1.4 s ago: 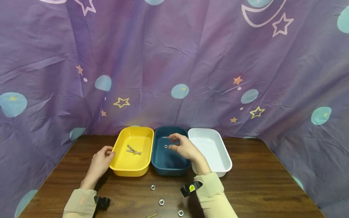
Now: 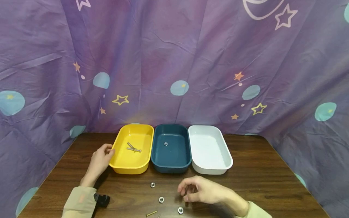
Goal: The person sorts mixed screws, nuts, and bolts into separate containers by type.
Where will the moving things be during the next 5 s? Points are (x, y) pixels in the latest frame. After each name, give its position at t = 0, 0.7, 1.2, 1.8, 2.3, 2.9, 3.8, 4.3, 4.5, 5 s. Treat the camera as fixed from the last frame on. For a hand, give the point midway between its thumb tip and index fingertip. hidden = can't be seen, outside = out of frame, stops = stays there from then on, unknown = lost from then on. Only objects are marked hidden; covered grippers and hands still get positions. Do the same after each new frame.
silver hex nut: (181, 210) (181, 211) (181, 213) (181, 213) (181, 214) (183, 212) (177, 190) (170, 166) (167, 159) (165, 151)
right hand: (187, 194) (188, 210) (190, 211) (188, 212) (189, 211) (191, 210) (183, 191) (176, 166) (173, 161) (171, 152)

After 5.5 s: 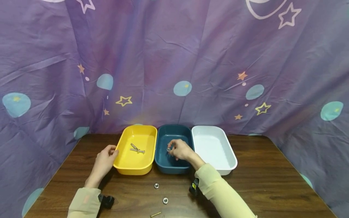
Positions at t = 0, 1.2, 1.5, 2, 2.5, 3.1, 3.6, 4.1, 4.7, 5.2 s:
silver hex nut: (165, 200) (165, 200) (165, 200) (165, 200) (165, 200) (165, 200) (165, 201) (166, 203) (165, 190) (167, 164)
right hand: (174, 150) (174, 148) (172, 147) (163, 151) (161, 172) (170, 191) (174, 200) (172, 203) (170, 189) (171, 165)

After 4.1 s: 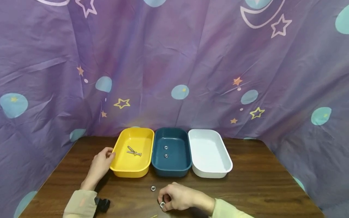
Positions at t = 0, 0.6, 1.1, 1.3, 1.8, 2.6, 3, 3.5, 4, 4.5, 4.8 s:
silver hex nut: (162, 205) (161, 192) (164, 166) (165, 156) (167, 148) (169, 147) (163, 154) stops
right hand: (168, 205) (167, 191) (168, 167) (169, 158) (172, 148) (173, 146) (173, 145) (170, 144) (163, 154) (154, 172) (155, 179)

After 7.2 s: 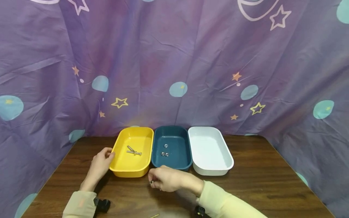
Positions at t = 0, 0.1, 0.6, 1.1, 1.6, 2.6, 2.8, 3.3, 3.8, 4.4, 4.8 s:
silver hex nut: (152, 182) (152, 177) (160, 154) (166, 144) (166, 145) (163, 150) stops
right hand: (158, 182) (157, 177) (165, 155) (171, 143) (171, 144) (167, 141) (170, 140) (189, 137) (223, 134) (233, 140) (229, 142)

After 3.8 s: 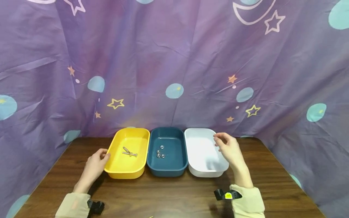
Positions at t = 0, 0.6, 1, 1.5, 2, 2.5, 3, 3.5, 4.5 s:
left hand: (117, 151) (116, 151) (116, 151) (115, 151) (110, 147) (139, 155) (156, 180) (155, 210) (150, 215)
right hand: (218, 136) (228, 142) (224, 143) stops

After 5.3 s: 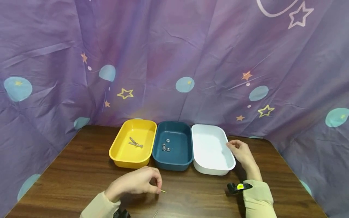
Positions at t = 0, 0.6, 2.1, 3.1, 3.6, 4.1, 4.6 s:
thin brass bolt: (162, 191) (190, 163) (212, 146) (209, 149) (207, 151) stops
left hand: (165, 189) (190, 162) (214, 144) (218, 149) (203, 164) (185, 176) (171, 193)

